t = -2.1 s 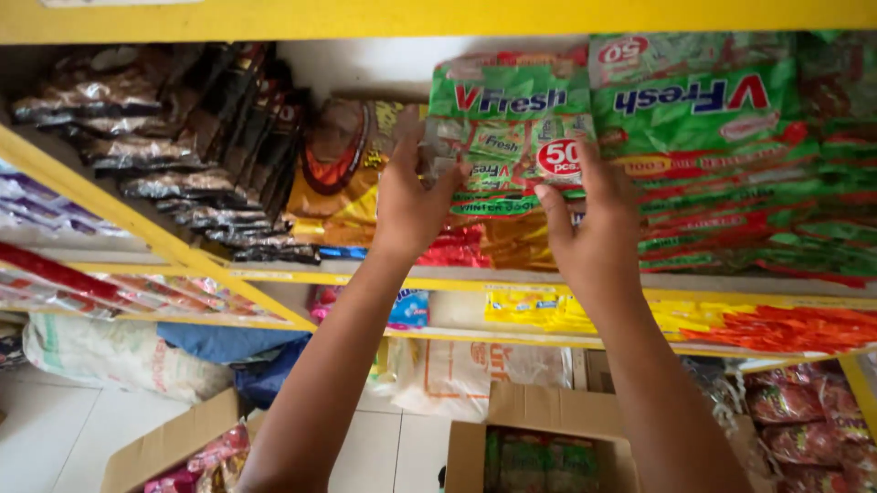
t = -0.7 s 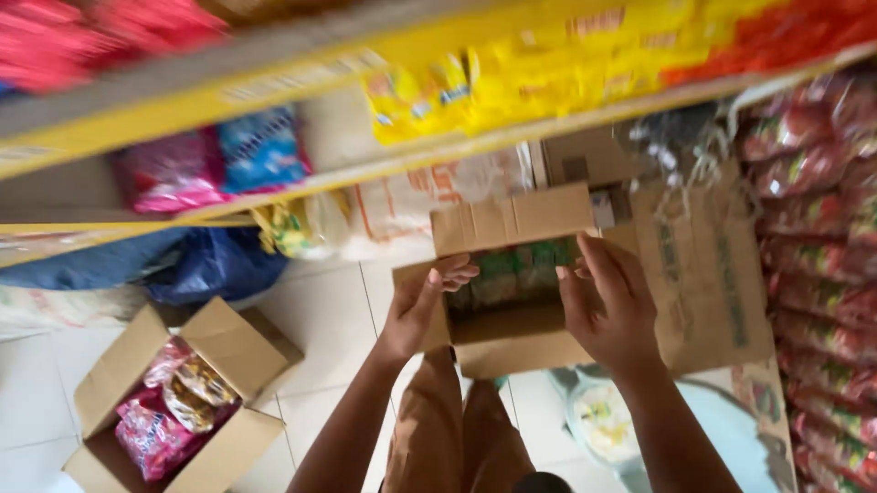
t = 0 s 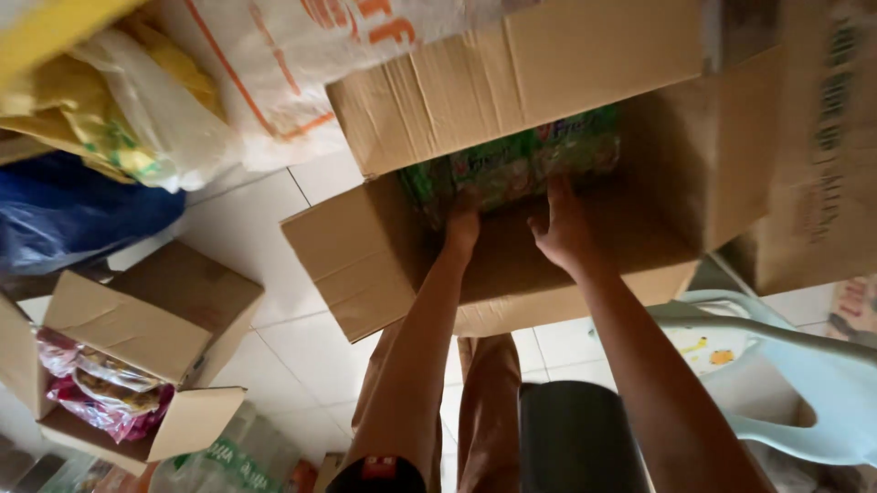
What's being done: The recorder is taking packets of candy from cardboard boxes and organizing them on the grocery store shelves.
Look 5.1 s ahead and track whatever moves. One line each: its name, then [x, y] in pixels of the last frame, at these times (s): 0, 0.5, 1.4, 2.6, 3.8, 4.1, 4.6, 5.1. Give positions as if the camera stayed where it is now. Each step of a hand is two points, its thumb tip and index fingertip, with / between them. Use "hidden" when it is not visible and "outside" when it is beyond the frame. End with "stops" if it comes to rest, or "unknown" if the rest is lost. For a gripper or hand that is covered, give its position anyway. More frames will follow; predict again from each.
left hand: [477, 190]/[480, 188] [485, 182]/[480, 181] [492, 216]/[488, 210] outside unknown
right hand: [530, 219]/[555, 172] [519, 202]/[535, 168] [531, 194]/[529, 185] outside unknown

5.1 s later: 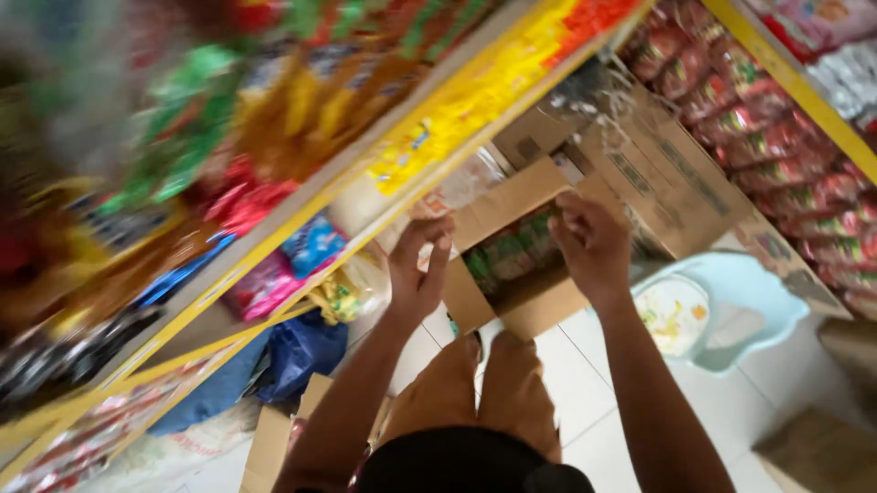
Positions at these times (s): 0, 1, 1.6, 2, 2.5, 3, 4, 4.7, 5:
green VFresh candy packet: hidden [555, 244] [542, 245] [543, 254] [574, 258] [584, 243] [193, 111] [155, 111] [155, 111]
left hand: [445, 238]/[447, 223] [531, 276]/[529, 275] [528, 264]/[526, 261] [529, 275]/[516, 260] [553, 286]/[546, 273] [559, 284]/[545, 260] [254, 204]/[152, 184] [228, 224]/[148, 204] [380, 279]/[365, 258]
right hand: [555, 224]/[563, 204] [571, 264]/[576, 254] [546, 259]/[550, 250] [550, 267]/[555, 258] [592, 283]/[598, 273] [615, 291]/[627, 264] [293, 101]/[269, 55] [269, 109]/[245, 53] [466, 200]/[459, 175]

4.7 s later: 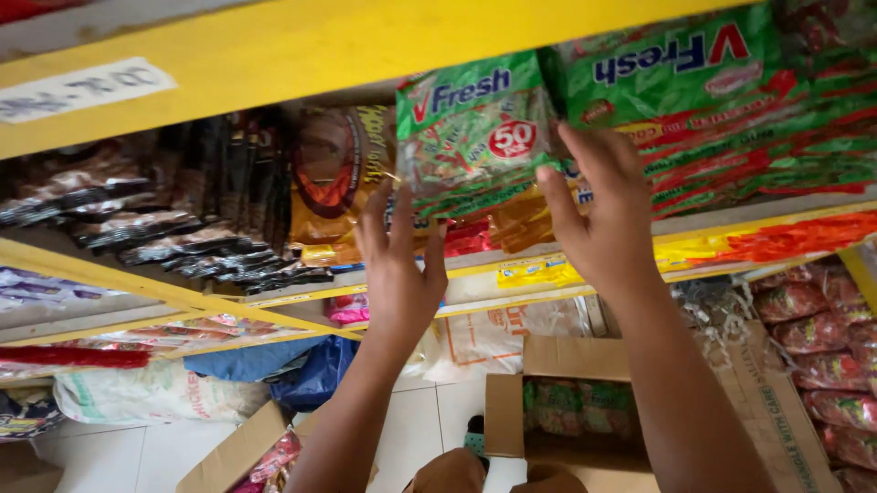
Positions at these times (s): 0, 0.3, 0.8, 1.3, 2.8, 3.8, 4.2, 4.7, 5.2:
green VFresh candy packet: hidden hidden [604, 401] [604, 401] [651, 445] [651, 385] [527, 234] [465, 159] [460, 213]
left hand: [437, 227]/[404, 184] [511, 338]/[514, 315] [559, 431]/[558, 420] [564, 413]/[560, 400] [614, 468]/[607, 440] [615, 486]/[573, 391] [510, 361]/[441, 270] [440, 242]/[399, 189] [454, 353]/[423, 311]
right hand: [543, 172]/[561, 130] [627, 319]/[636, 296] [662, 473]/[660, 466] [610, 430]/[616, 425] [658, 483]/[661, 469] [698, 461]/[704, 419] [600, 303]/[614, 249] [515, 189]/[558, 143] [605, 342]/[631, 314]

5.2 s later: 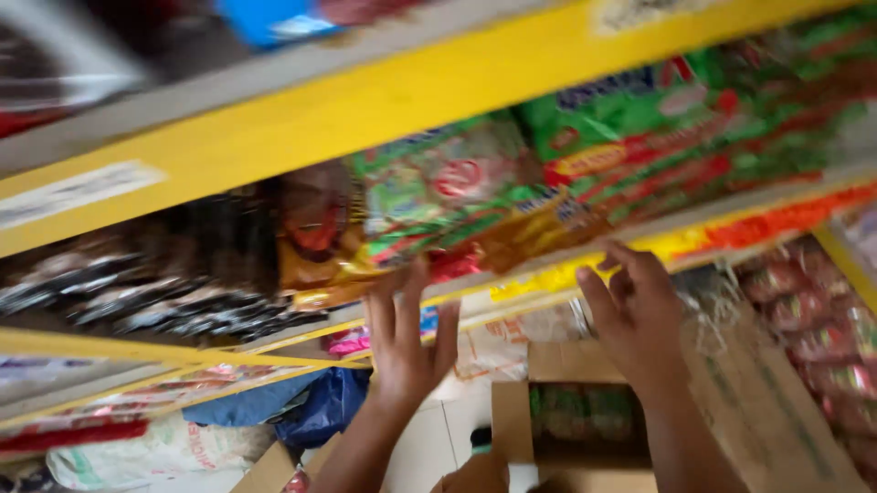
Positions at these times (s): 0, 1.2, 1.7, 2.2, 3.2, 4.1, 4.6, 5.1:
green VFresh candy packet: hidden [591, 392] [580, 391] [593, 398] [688, 420] [651, 157] [635, 132] [640, 100]
left hand: [450, 301]/[418, 261] [567, 406]/[565, 407] [561, 389]/[560, 391] [572, 412]/[567, 408] [666, 485]/[641, 393] [582, 252]/[577, 170] [597, 217]/[593, 193] [616, 283]/[620, 249]
right hand: [583, 275]/[602, 248] [601, 430]/[616, 423] [575, 399]/[583, 394] [610, 405]/[616, 407] outside/[725, 481] [730, 176]/[743, 153] [699, 144]/[717, 127] [759, 270]/[778, 236]

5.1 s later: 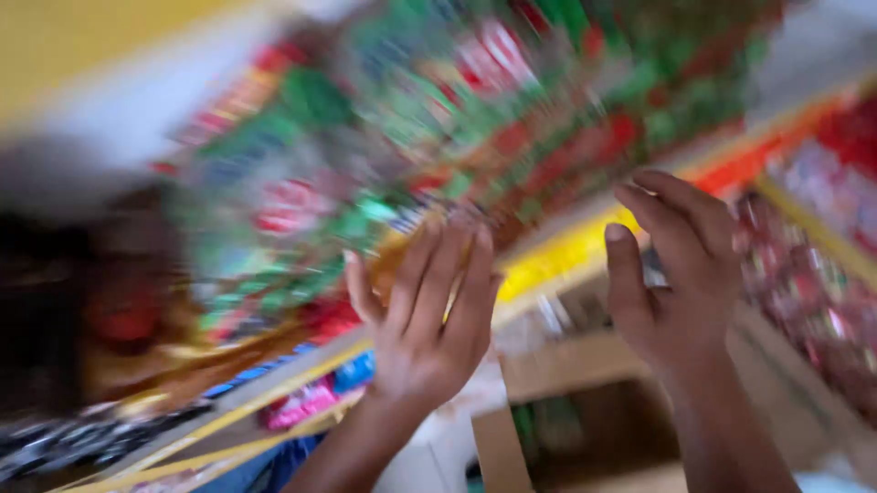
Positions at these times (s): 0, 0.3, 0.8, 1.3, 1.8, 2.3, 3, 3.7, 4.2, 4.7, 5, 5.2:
green VFresh candy packet: hidden [546, 438] [546, 438] [546, 438] [562, 432] [588, 438] [616, 445] [599, 394] [487, 199] [412, 117] [402, 112] [400, 122]
left hand: [485, 274]/[470, 236] [554, 436]/[555, 402] [566, 471]/[546, 452] [548, 445]/[550, 449] [565, 446]/[557, 444] [584, 461]/[573, 461] outside outside [463, 329]/[388, 281] [430, 213]/[340, 172] [428, 188]/[350, 166] [425, 210]/[330, 183]
right hand: [622, 229]/[625, 190] [685, 410]/[688, 388] [632, 449]/[632, 428] [606, 443]/[591, 423] [601, 441]/[597, 434] [616, 445]/[618, 448] outside [685, 455]/[669, 425] [587, 261]/[580, 210] [500, 144]/[509, 87] [495, 130]/[497, 104] [528, 152]/[535, 118]

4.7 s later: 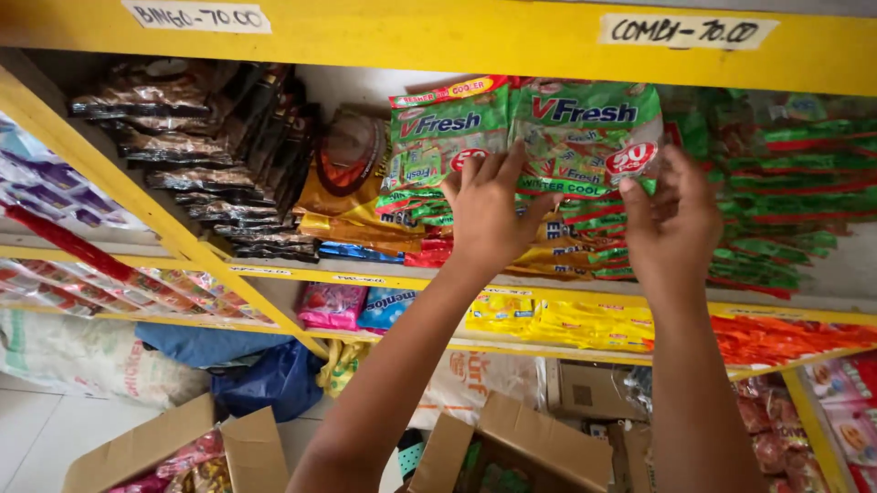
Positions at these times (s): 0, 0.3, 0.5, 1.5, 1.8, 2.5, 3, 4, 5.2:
green VFresh candy packet: [586, 134] [583, 127] [569, 152] stops
green VFresh candy packet: hidden hidden hidden outside outside [516, 482] outside [530, 464] [407, 186]
left hand: [558, 199]/[520, 142] [563, 185]/[522, 143] [555, 196]/[509, 144] outside outside outside outside [485, 483]/[490, 477] [353, 211]/[359, 203]
right hand: [629, 183]/[658, 151] [630, 174]/[643, 157] [646, 196]/[666, 176] outside outside outside outside outside/[580, 477] [432, 252]/[433, 204]

